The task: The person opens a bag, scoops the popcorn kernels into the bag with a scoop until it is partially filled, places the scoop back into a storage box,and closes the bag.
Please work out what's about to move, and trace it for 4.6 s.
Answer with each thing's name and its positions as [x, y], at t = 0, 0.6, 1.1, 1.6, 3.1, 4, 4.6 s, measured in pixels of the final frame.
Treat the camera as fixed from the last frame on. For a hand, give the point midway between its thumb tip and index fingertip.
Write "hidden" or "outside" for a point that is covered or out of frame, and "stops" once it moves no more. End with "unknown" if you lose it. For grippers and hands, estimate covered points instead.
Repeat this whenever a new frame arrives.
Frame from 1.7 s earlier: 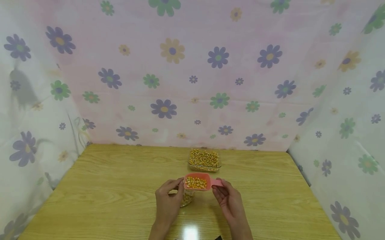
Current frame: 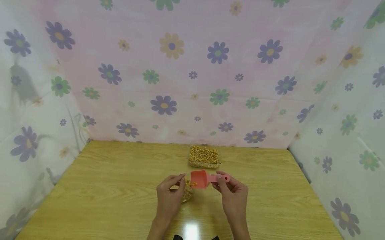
pink plastic scoop: [204, 179] [206, 176] [218, 156] [218, 154] [211, 154] [207, 159] [199, 174]
right hand: [213, 173] [217, 169] [224, 151] [219, 149] [222, 154] [220, 161] [213, 170]

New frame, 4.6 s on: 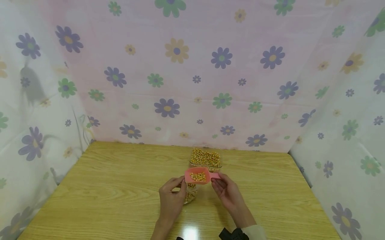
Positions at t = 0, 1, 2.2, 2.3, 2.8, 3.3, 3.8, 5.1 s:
pink plastic scoop: [201, 176] [203, 179] [217, 160] [220, 158] [221, 158] [216, 159] stops
right hand: [215, 172] [216, 171] [228, 154] [232, 153] [231, 154] [221, 154] [219, 154] [219, 161]

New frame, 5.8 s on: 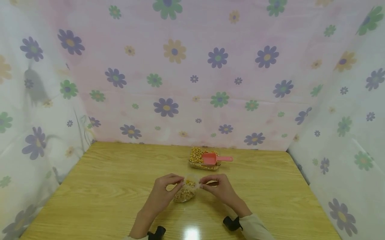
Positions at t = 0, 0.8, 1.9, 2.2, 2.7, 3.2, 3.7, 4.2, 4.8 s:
clear zip bag with kernels: [186, 190] [193, 182] [196, 178] stops
left hand: [182, 182] [183, 172] [188, 170] stops
right hand: [196, 184] [203, 170] [204, 170] stops

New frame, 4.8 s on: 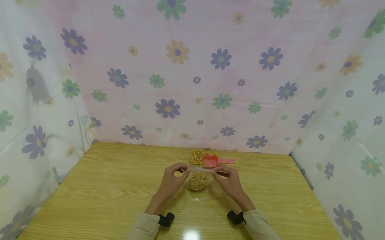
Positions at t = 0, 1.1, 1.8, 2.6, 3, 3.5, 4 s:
left hand: [187, 170] [191, 172] [192, 173] [197, 175] [196, 175] [193, 175] [189, 175]
right hand: [208, 173] [203, 174] [201, 173] [198, 175] [199, 175] [203, 176] [206, 177]

